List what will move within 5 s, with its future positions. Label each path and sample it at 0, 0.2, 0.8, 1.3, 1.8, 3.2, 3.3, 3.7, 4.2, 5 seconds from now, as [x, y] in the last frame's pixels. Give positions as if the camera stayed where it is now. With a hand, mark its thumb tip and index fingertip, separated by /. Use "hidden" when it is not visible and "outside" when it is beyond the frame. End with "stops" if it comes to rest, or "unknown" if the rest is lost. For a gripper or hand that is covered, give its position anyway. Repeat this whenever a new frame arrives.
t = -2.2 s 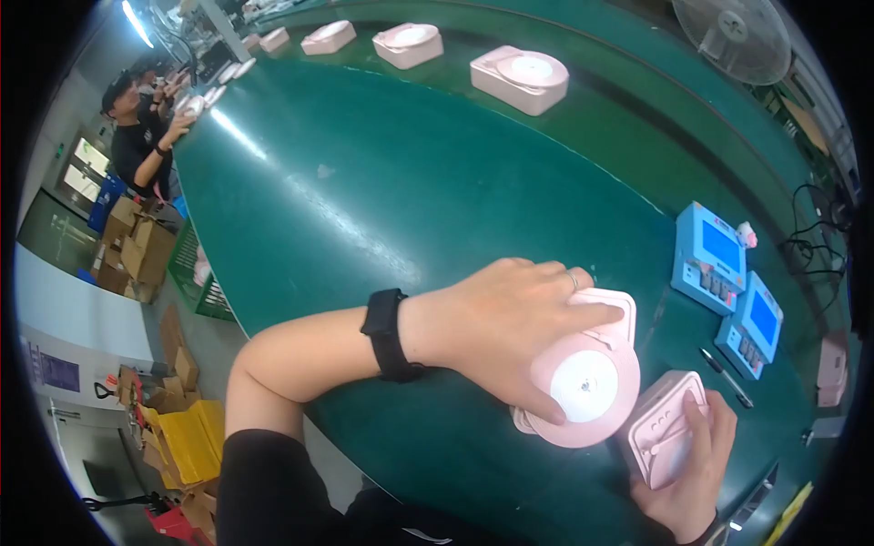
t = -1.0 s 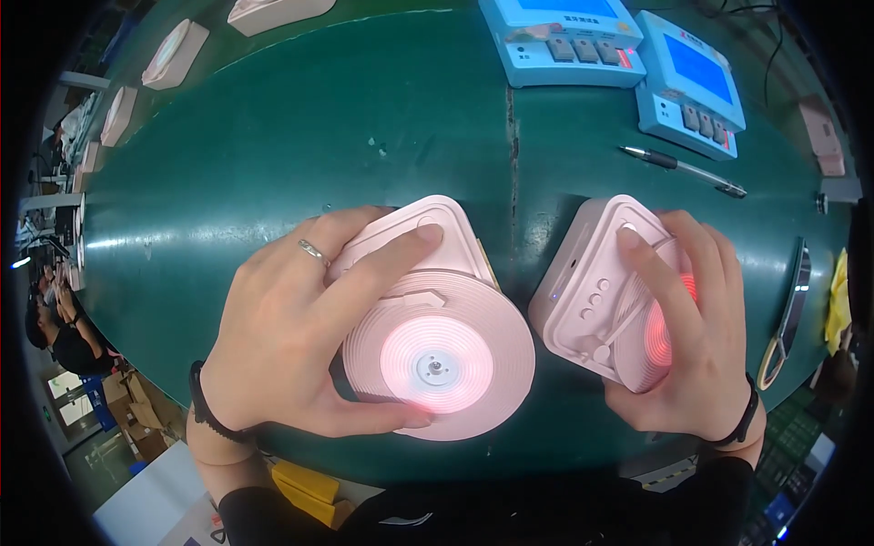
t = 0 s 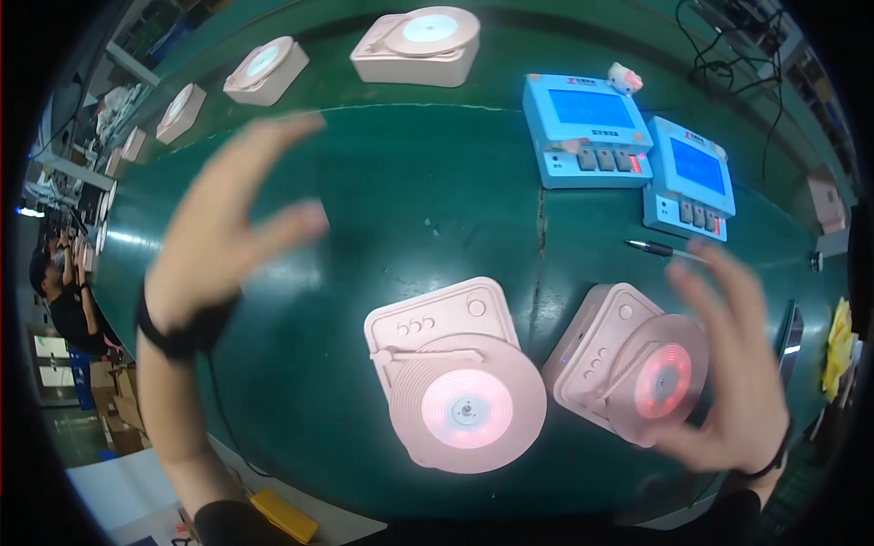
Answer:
pink turntable-shaped speaker: [417, 48] [417, 48] [445, 44] [427, 16] [371, 160] [414, 162] [413, 162] [417, 171] [436, 171] [436, 171]
pink turntable-shaped speaker: [266, 71] [266, 71] [299, 63] [293, 152] [328, 227] [317, 241] [317, 240] [294, 248] stops
left hand: [309, 227]/[297, 132] [245, 108]/[223, 68] [304, 75]/[275, 57] [287, 211]/[259, 89] [341, 298]/[299, 154] [332, 317]/[298, 167] [331, 320]/[299, 166] [302, 328]/[242, 179] [388, 515]/[372, 494] [370, 504]/[371, 496]
right hand: [638, 428]/[679, 277] [712, 157]/[714, 35] [475, 85]/[446, 15] [474, 54]/outside [421, 180]/[394, 66] [415, 225]/[426, 95] [415, 225]/[426, 94] [438, 232]/[453, 106] outside/[643, 545] [665, 421]/[669, 418]

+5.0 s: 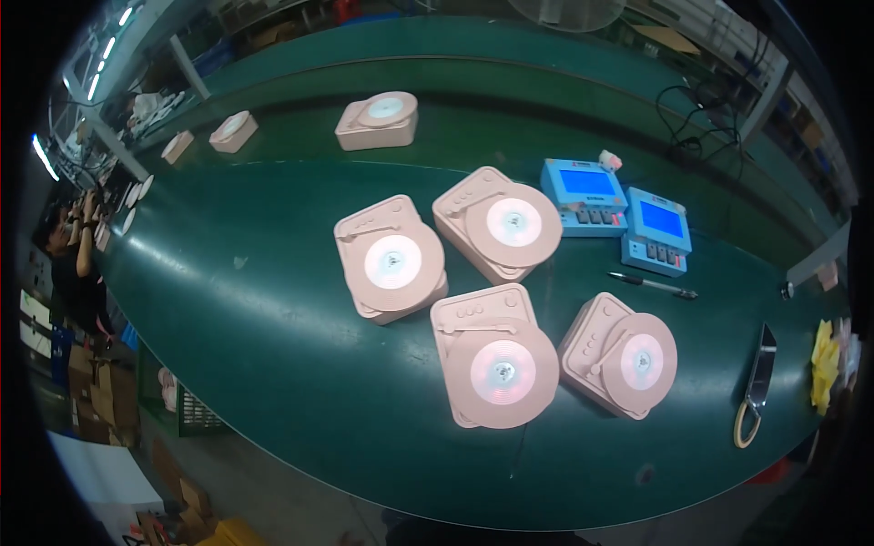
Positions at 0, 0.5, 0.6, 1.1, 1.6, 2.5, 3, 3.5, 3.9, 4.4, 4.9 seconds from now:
pink turntable-shaped speaker: [619, 355] [619, 355] [619, 355] [619, 355] [619, 355] [619, 355] [619, 355] [619, 355] [619, 355] [620, 358] [666, 342]
pink turntable-shaped speaker: [377, 120] [377, 120] [377, 120] [377, 120] [377, 120] [420, 113] [282, 313] [315, 298] [323, 313] stops
left hand: [359, 541]/[360, 534] [391, 519]/[386, 512] [389, 525]/[384, 520] [221, 516]/[220, 516] [324, 137]/[306, 99] [375, 119]/[404, 68] [262, 327]/[268, 261] [296, 303]/[305, 238] [305, 316]/[315, 249] [302, 312]/[312, 247] unknown
right hand: [657, 450]/[660, 449] [684, 438]/[688, 438] [688, 445]/[692, 445] [724, 499]/[725, 502] unknown

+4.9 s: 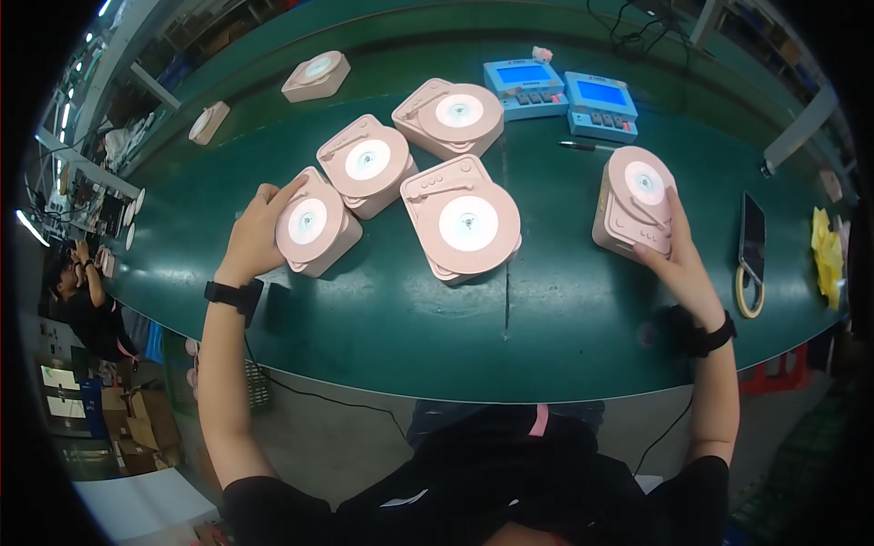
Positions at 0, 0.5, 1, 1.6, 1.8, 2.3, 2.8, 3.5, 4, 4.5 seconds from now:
pink turntable-shaped speaker: [635, 202] [614, 190] [615, 190] [615, 187] [613, 181] [612, 167] [613, 170] [614, 189] [629, 198] [708, 180]
pink turntable-shaped speaker: [315, 76] [315, 76] [315, 76] [315, 76] [315, 76] [399, 55] [369, 54] [361, 316] [362, 314] [359, 308]
right hand: [641, 245]/[667, 184] [644, 218]/[646, 163] [640, 221]/[641, 161] [638, 225]/[636, 170] [624, 255]/[619, 221] [610, 269]/[620, 238] [615, 260]/[619, 233] [614, 250]/[621, 226] [623, 263]/[636, 241] [729, 205]/[726, 197]

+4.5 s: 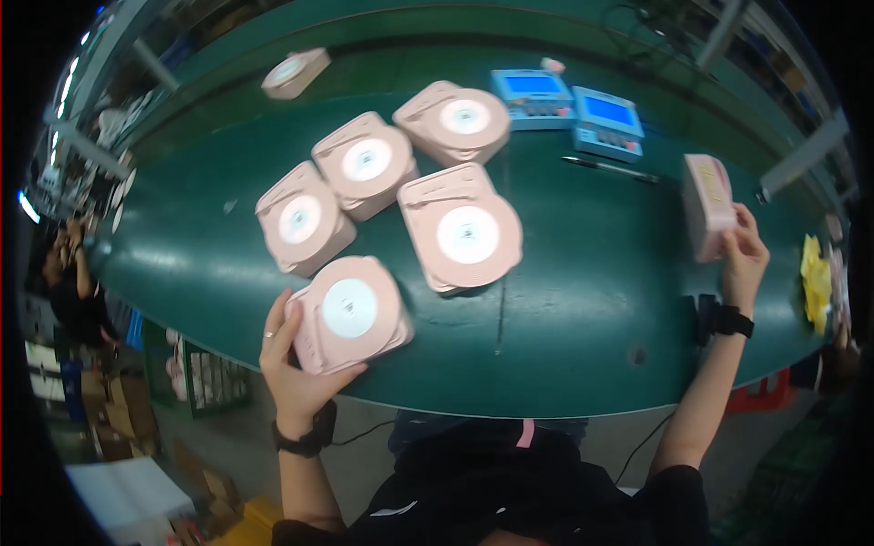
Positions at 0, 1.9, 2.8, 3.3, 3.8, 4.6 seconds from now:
pink turntable-shaped speaker: [460, 228] [483, 262] [635, 248] [675, 234] [685, 236] [685, 236]
pink turntable-shaped speaker: [709, 206] [752, 121] stops
pink turntable-shaped speaker: [453, 124] [453, 124] [463, 132] [591, 222] [596, 261] [593, 249]
pink turntable-shaped speaker: [350, 315] [356, 300] [462, 287] stops
pink turntable-shaped speaker: [295, 74] [295, 74] [295, 74] [295, 74] [295, 74] [456, 43]
left hand: [359, 364]/[300, 300] [372, 345]/[304, 291] [418, 139]/[471, 93] [551, 253]/[564, 160] [488, 82]/[444, 56] [411, 78]/[391, 9]
right hand: [725, 231]/[723, 223] [511, 299]/[479, 227] [627, 288]/[655, 209] [662, 291]/[682, 220] [585, 306]/[611, 213] [634, 271]/[622, 225]

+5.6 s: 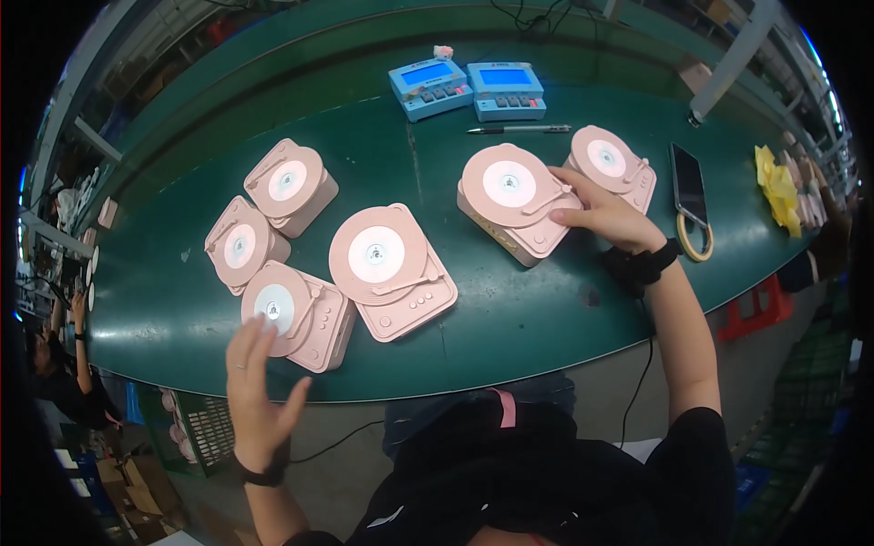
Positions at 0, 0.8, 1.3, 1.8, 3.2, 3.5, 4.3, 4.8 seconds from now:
pink turntable-shaped speaker: [519, 201] [506, 200] [502, 201] [500, 201] [523, 188] [560, 177] [644, 84] [619, 60]
pink turntable-shaped speaker: [298, 317] [302, 320] [304, 323] [301, 321] [310, 322] [342, 307] stops
left hand: [299, 382]/[277, 327] [340, 397]/[323, 363] [339, 395]/[324, 374] [336, 388]/[324, 372] [334, 373]/[245, 305] [366, 366]/[276, 283] [376, 355]/[296, 285] [379, 357]/[300, 288]
right hand: [551, 216]/[544, 174] [561, 269]/[543, 248] [547, 279]/[546, 249] [541, 274]/[546, 247] [536, 266]/[545, 246] [559, 246]/[561, 232] [677, 86]/[653, 85] [635, 52]/[639, 64]

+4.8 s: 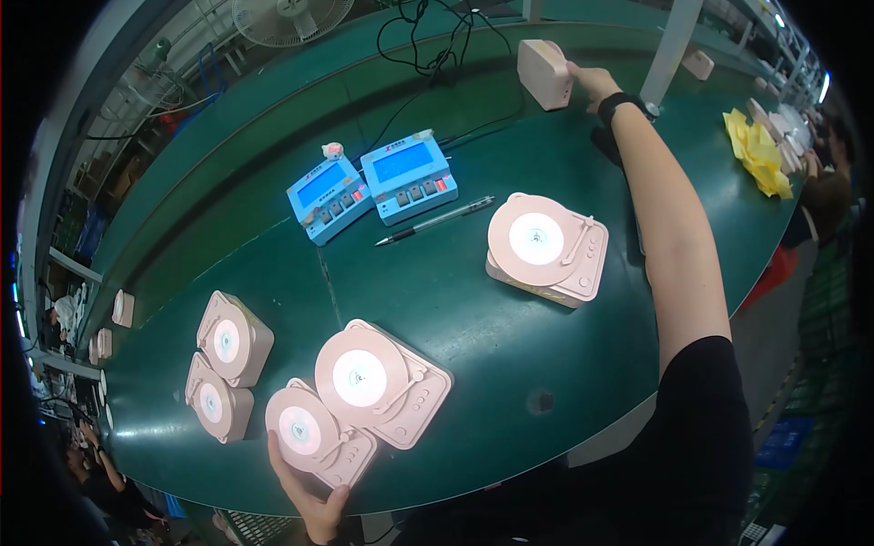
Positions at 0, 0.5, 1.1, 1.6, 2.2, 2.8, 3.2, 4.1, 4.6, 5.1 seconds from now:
pink turntable-shaped speaker: [546, 248] [546, 248] [474, 295] [468, 294] [469, 295] [465, 298] [467, 297] [495, 265] [497, 262] [507, 256]
pink turntable-shaped speaker: [545, 74] [551, 74] [530, 139] stops
pink turntable-shaped speaker: [234, 339] [234, 339] [234, 339] [234, 339] [234, 339] [234, 339] [234, 339] [312, 309] [304, 285] [307, 286]
pink turntable-shaped speaker: [318, 434] [321, 435] [326, 426] [327, 426] [329, 423] [336, 418] [329, 425] stops
left hand: [346, 488]/[270, 430] [347, 488]/[270, 431] [350, 481]/[269, 427] [350, 481]/[267, 427] [353, 481]/[272, 425] [362, 477]/[273, 422] [350, 489]/[263, 430] [270, 332]/[229, 276] [318, 323]/[275, 288] [316, 315]/[289, 290]
right hand: [562, 56]/[572, 66] [580, 83]/[576, 71] [503, 320]/[518, 229] [513, 296]/[501, 247] [513, 304]/[502, 247] [521, 343]/[503, 300] [507, 359]/[511, 334] [518, 318]/[532, 306] [521, 315]/[535, 302] [530, 303]/[541, 291]

